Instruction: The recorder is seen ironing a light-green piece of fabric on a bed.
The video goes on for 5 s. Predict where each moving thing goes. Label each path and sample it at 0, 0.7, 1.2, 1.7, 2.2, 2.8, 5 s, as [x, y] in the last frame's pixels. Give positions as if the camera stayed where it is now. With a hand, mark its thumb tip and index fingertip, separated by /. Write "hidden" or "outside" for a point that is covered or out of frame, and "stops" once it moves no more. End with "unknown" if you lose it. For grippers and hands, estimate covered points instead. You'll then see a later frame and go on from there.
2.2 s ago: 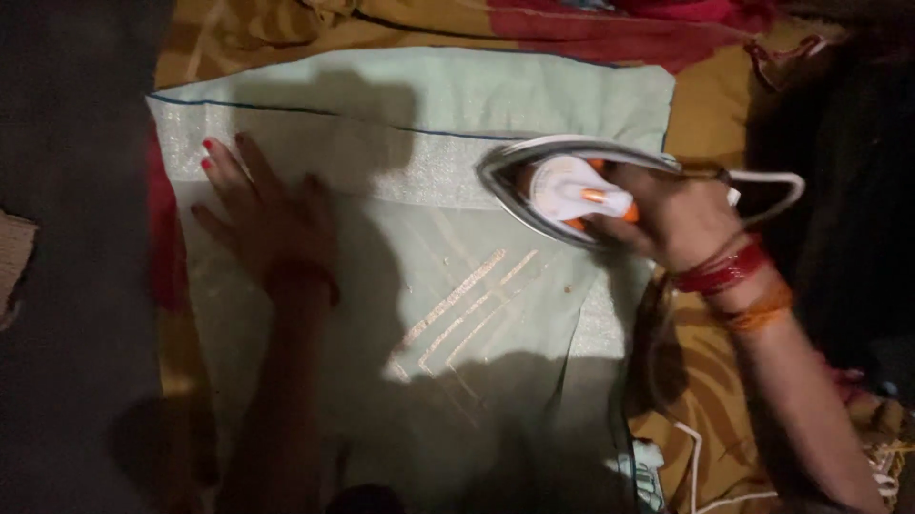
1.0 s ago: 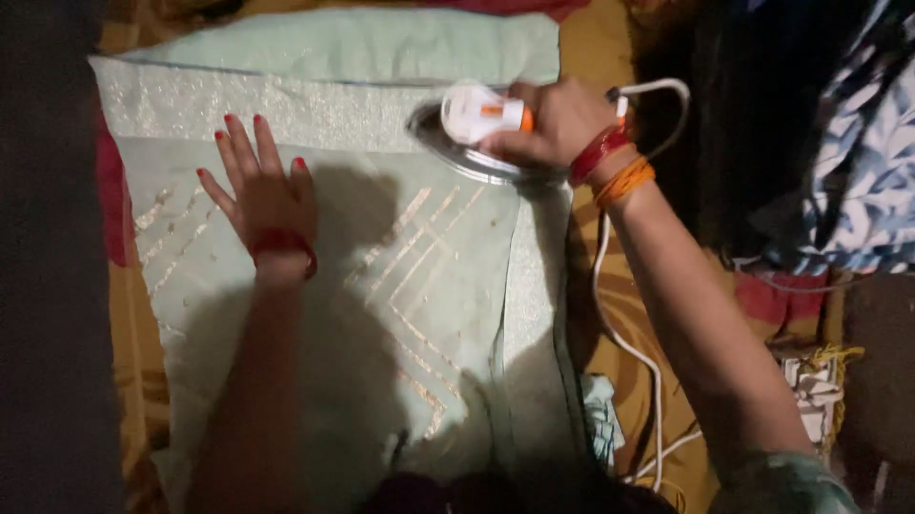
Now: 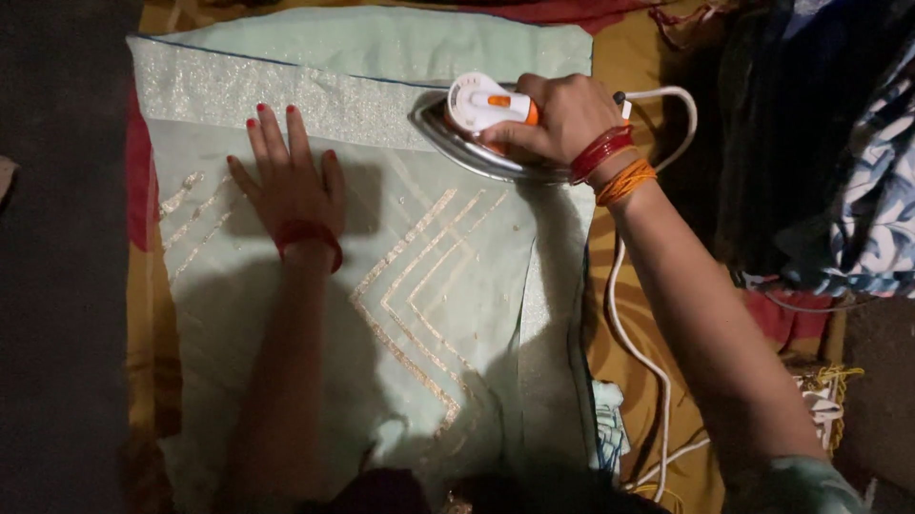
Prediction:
orange and white electric iron: [508, 130] [488, 128] [476, 127] [461, 131] [439, 112] [423, 131] [372, 97]
left hand: [328, 154]/[291, 113] [328, 155]/[289, 110] [332, 156]/[293, 110] [334, 157]/[294, 111] [332, 153]/[291, 109] [316, 156]/[281, 110] [256, 149]/[206, 101]
right hand: [486, 141]/[524, 104] [467, 139]/[503, 98] [451, 137]/[487, 95] [436, 135]/[475, 95] [411, 125]/[450, 85] [393, 141]/[426, 98] [342, 105]/[384, 64]

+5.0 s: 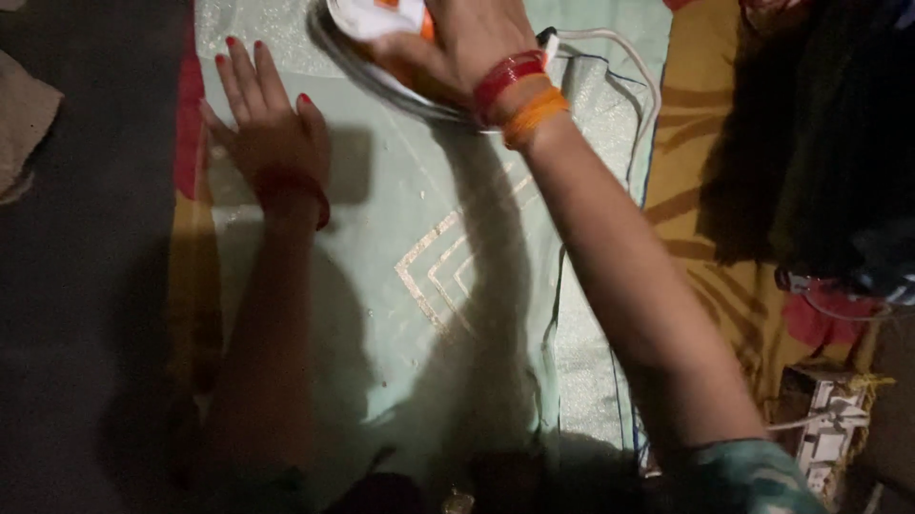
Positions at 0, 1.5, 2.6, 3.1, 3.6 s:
orange and white electric iron: [419, 50] [510, 83] [522, 116] [525, 113] [520, 122]
left hand: [297, 98]/[251, 43] [481, 94]/[477, 94] [510, 121]/[520, 75] [554, 87]/[520, 82] [538, 70]/[506, 91]
right hand: [388, 53]/[435, 13] [668, 86]/[699, 58] unknown

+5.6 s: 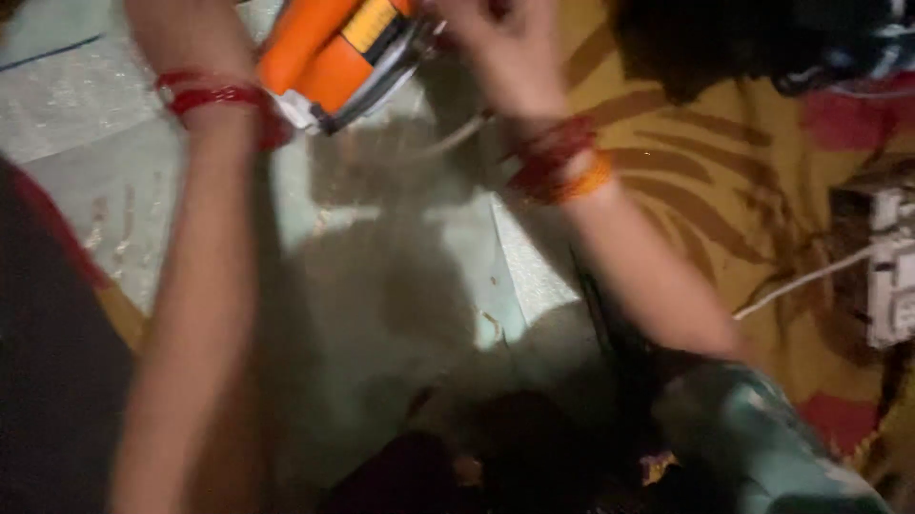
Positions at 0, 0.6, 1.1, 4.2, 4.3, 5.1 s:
orange and white electric iron: [347, 46] [394, 62] hidden hidden [438, 9] [427, 8]

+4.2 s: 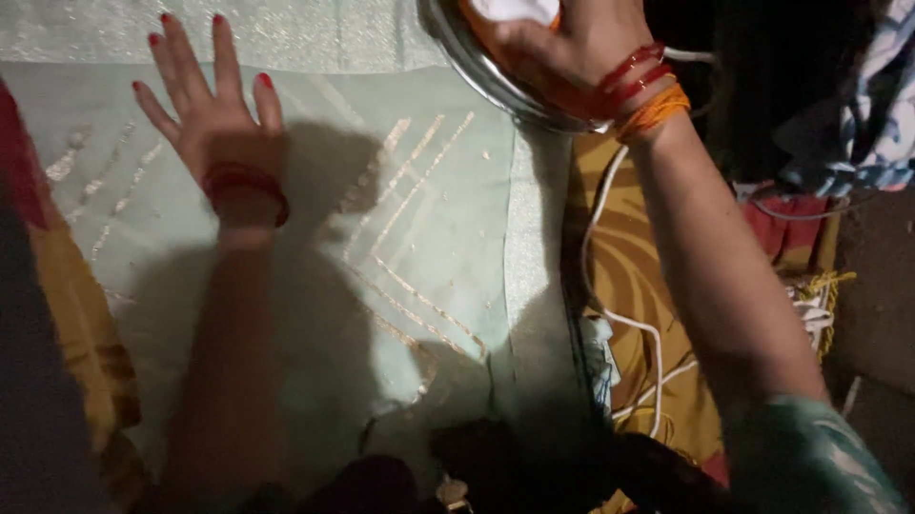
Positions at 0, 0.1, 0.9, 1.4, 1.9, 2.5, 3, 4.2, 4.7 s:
orange and white electric iron: hidden [515, 65] [513, 61] [504, 66] [502, 59] [505, 47] [499, 68] [500, 58] [502, 69]

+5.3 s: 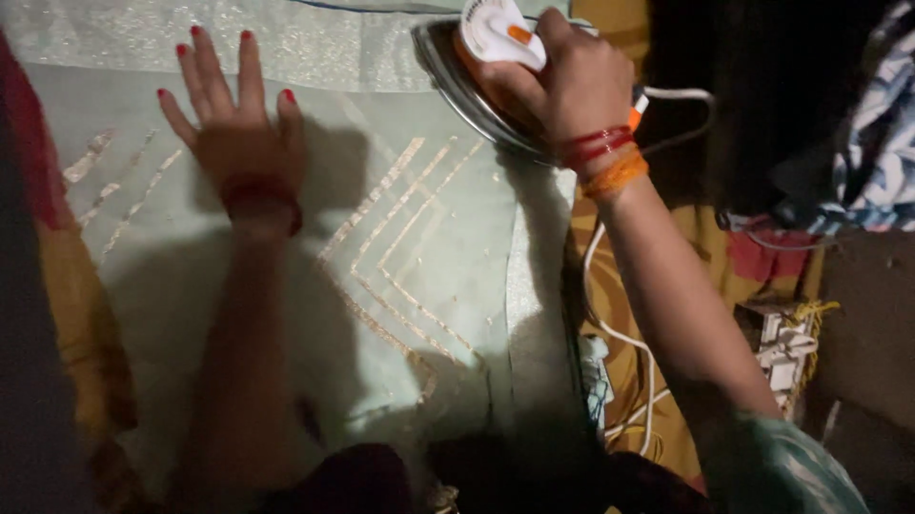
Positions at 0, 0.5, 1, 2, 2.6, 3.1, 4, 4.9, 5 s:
orange and white electric iron: [515, 79] [513, 76] [509, 86] [516, 71] [515, 74] [518, 93] [520, 104] [515, 103] [520, 96]
left hand: [275, 96]/[239, 40] [277, 95]/[240, 35] [276, 95]/[239, 39] [280, 97]/[239, 38] [281, 99]/[246, 42] [282, 97]/[246, 46] [287, 102]/[248, 45] [428, 140]/[402, 78] [430, 141]/[406, 77]
right hand: [483, 73]/[541, 42] [478, 68]/[535, 44] [475, 81]/[536, 56] [490, 66]/[534, 29] [493, 73]/[534, 41] [492, 90]/[540, 62] [491, 102]/[539, 63] [484, 109]/[537, 69] [485, 96]/[541, 66]

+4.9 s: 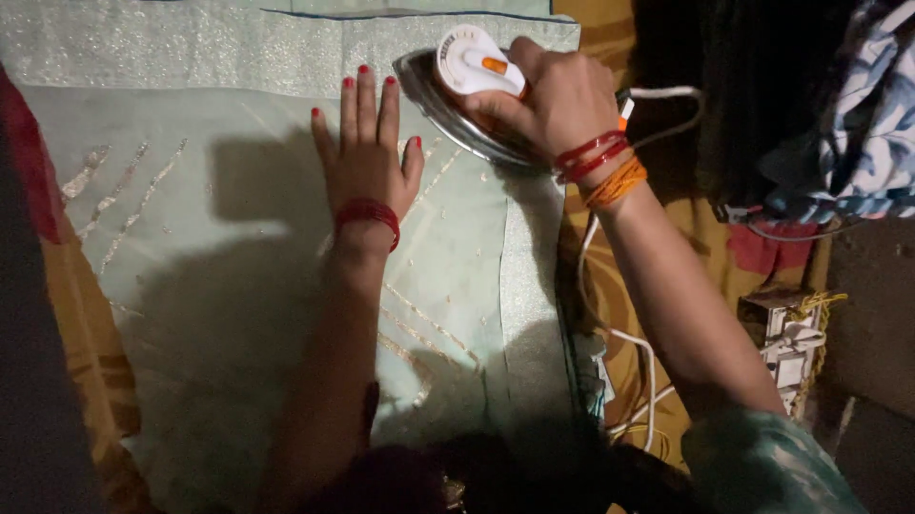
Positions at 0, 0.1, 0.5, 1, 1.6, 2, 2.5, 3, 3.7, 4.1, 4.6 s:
orange and white electric iron: [497, 100] [502, 93] [534, 132] [563, 111] [568, 154] [554, 118] [549, 192] [520, 210] [507, 163] [498, 221] [369, 180]
left hand: [416, 140]/[388, 79] [418, 140]/[391, 79] [415, 143]/[400, 87] [415, 139]/[398, 80] [419, 147]/[404, 93] [408, 255]/[388, 210] [385, 261]/[362, 216] [306, 276]/[273, 238] [295, 284]/[259, 242] stops
right hand: [466, 106]/[518, 65] [467, 94]/[521, 62] [502, 111]/[553, 107] [548, 72]/[593, 78] [561, 125]/[599, 133] [548, 74]/[583, 82] [539, 156]/[569, 163] [509, 187]/[540, 182] [496, 135]/[532, 132] [484, 207]/[518, 192] [344, 177]/[385, 150]

